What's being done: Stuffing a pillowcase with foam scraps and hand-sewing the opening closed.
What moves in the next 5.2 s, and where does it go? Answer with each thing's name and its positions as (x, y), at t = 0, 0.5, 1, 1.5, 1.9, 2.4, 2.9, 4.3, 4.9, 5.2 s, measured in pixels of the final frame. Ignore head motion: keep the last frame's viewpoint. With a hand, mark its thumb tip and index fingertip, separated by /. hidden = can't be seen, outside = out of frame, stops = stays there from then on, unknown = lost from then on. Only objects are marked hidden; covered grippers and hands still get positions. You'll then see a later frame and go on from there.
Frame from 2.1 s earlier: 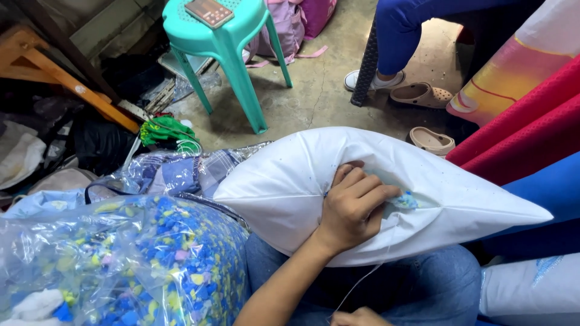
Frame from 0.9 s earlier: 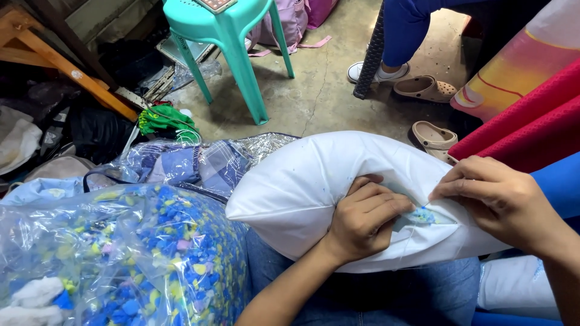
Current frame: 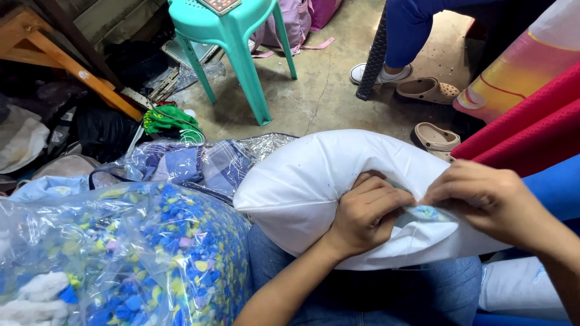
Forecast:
white foam-stuffed pillow: (376, 199) (380, 198) (381, 194) (380, 190) (377, 186) (382, 187) (382, 189) (372, 194) stops
sewing needle with white thread: (417, 204) (423, 207) (407, 210) (355, 277) (327, 288) (318, 295) (322, 294) (419, 190) (418, 180) (415, 184)
left hand: (399, 208)/(411, 203) (402, 205)/(416, 199) (400, 198)/(413, 188) (395, 196)/(422, 195) (402, 189)/(440, 189) (397, 191)/(414, 181) (397, 190)/(414, 175) (390, 203)/(399, 198) (385, 197)/(405, 184) (388, 194)/(402, 176)
right hand: (443, 208)/(432, 201) (433, 226)/(427, 211) (420, 219)/(411, 205) (363, 302)/(368, 299) (318, 306)/(323, 309) (308, 309)/(314, 313) (317, 311)/(320, 316) (442, 193)/(426, 188) (437, 186)/(425, 179) (432, 190)/(421, 182)

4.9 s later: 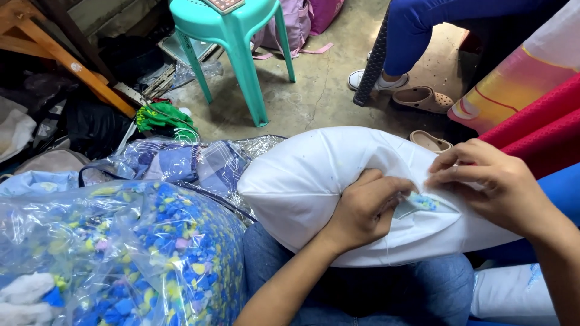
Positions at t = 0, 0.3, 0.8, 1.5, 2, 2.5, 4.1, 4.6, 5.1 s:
white foam-stuffed pillow: (379, 197) (379, 195) (382, 195) (382, 193) (381, 191) (383, 195) (389, 183) (384, 182) (382, 187)
sewing needle with white thread: (423, 187) (420, 190) (404, 203) (405, 191) (410, 186) (403, 191) hidden hidden (352, 292)
left hand: (392, 203)/(413, 190) (394, 199)/(409, 182) (395, 198)/(417, 172) (393, 200)/(408, 189) (400, 212)/(406, 194) (400, 212)/(401, 206) (405, 179)/(420, 172) (407, 171)/(416, 166) (396, 199)/(406, 182)
right hand: (442, 192)/(430, 185) (437, 196)/(427, 188) (427, 219)/(413, 204) (423, 200)/(413, 183) (429, 197)/(417, 184) (416, 203)/(412, 188) unknown

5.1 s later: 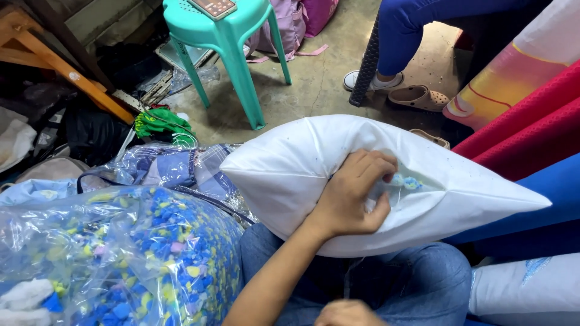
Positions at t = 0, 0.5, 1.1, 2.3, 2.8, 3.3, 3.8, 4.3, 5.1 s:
white foam-stuffed pillow: (369, 186) (368, 196) (364, 202) (366, 214) (366, 209) (364, 209) (366, 211) stops
sewing needle with white thread: (346, 292) (400, 203) (410, 205) (407, 216) (406, 211) (402, 212) (403, 212) (410, 218) (412, 215)
left hand: (383, 197)/(391, 180) (396, 229)/(393, 192) (380, 232)/(369, 214) (385, 229)/(390, 216) outside (389, 258)/(382, 267) (386, 250)/(373, 234) (377, 239)/(378, 221) (363, 227)/(373, 218)
right hand: (322, 325)/outside (405, 207)/(411, 186) (414, 207)/(420, 202) (409, 218)/(414, 212) (408, 214)/(413, 209) (404, 215)/(410, 208) (405, 214)/(409, 207) (420, 220)/(417, 212) (418, 218)/(418, 210)

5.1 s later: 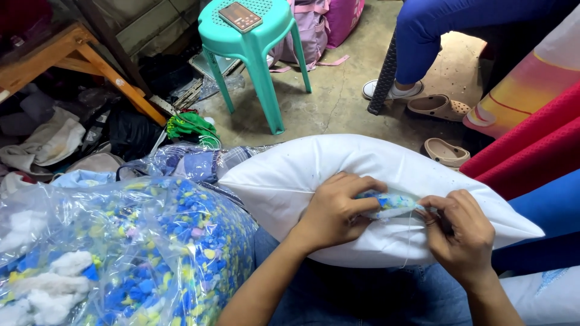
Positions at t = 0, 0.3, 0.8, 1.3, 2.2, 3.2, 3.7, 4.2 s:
white foam-stuffed pillow: (375, 200) (374, 199) (371, 195) (369, 194) (370, 195) (370, 186) (369, 190) (371, 182)
sewing needle with white thread: (417, 208) (416, 205) (414, 204) (411, 204) (410, 199) (400, 188) (395, 184) (377, 184)
left hand: (368, 217)/(378, 207) (365, 217)/(383, 193) (373, 199)/(370, 201) (382, 214)/(386, 185) (380, 203)/(389, 196) (377, 197)/(389, 186) (376, 193)/(384, 186) (377, 182)/(382, 172)
right hand: (423, 211)/(423, 203) (422, 209)/(421, 201) (421, 207)/(419, 198) (419, 209)/(416, 196) (429, 207)/(423, 196) (412, 188)/(401, 184) (412, 187)/(402, 181) (403, 197)/(385, 183)

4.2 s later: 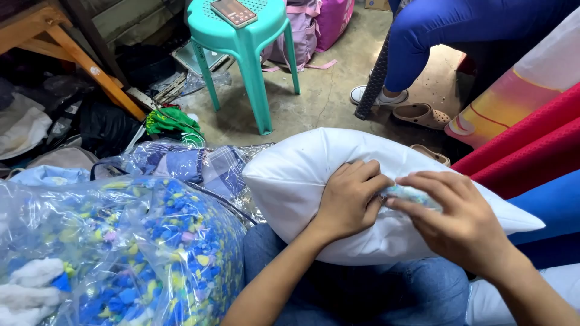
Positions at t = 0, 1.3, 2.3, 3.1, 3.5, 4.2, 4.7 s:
white foam-stuffed pillow: (376, 197) (377, 192) (381, 186) (379, 184) (381, 190) (380, 200) (375, 203)
sewing needle with white thread: (383, 199) (344, 280) (329, 292) (319, 306) (314, 313) (405, 190) (397, 199)
left hand: (383, 196)/(388, 187) (386, 193)/(390, 184) (389, 186)/(414, 173) (383, 176)/(400, 166) (382, 191)/(400, 177) (379, 208)/(393, 191) (377, 208)/(388, 196)
right hand: (408, 213)/(393, 199) (360, 295)/(361, 291) (327, 306)/(328, 306) unknown

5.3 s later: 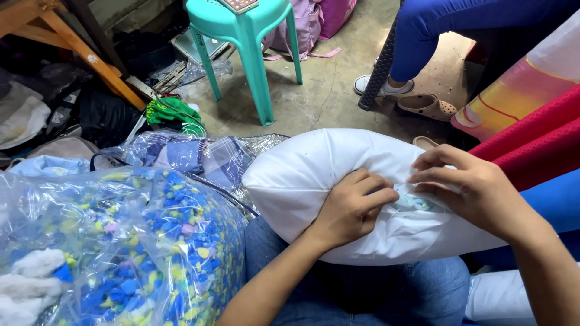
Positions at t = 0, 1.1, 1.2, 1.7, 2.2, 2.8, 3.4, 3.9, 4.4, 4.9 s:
white foam-stuffed pillow: (379, 197) (383, 192) (384, 192) (386, 187) (390, 187) (392, 185) stops
sewing needle with white thread: (407, 183) (403, 177) (403, 178) (398, 191) (405, 192) (386, 275) (331, 282) (328, 283) (322, 288) (306, 307)
left hand: (380, 202)/(394, 197) (395, 204)/(398, 189) (395, 204)/(400, 188) (394, 196)/(398, 181) (398, 200)/(404, 182) (398, 192)/(422, 192) (390, 181)/(434, 164) (398, 181)/(439, 178) (393, 182)/(412, 170) (394, 178)/(411, 172)
right hand: (419, 194)/(415, 183) (422, 183)/(409, 174) (421, 187)/(411, 177) (410, 198)/(400, 190) (418, 197)/(409, 185) (379, 267)/(378, 264) (325, 297)/(325, 297) (324, 296)/(325, 295) (318, 300)/(318, 301) (299, 322)/(301, 319)

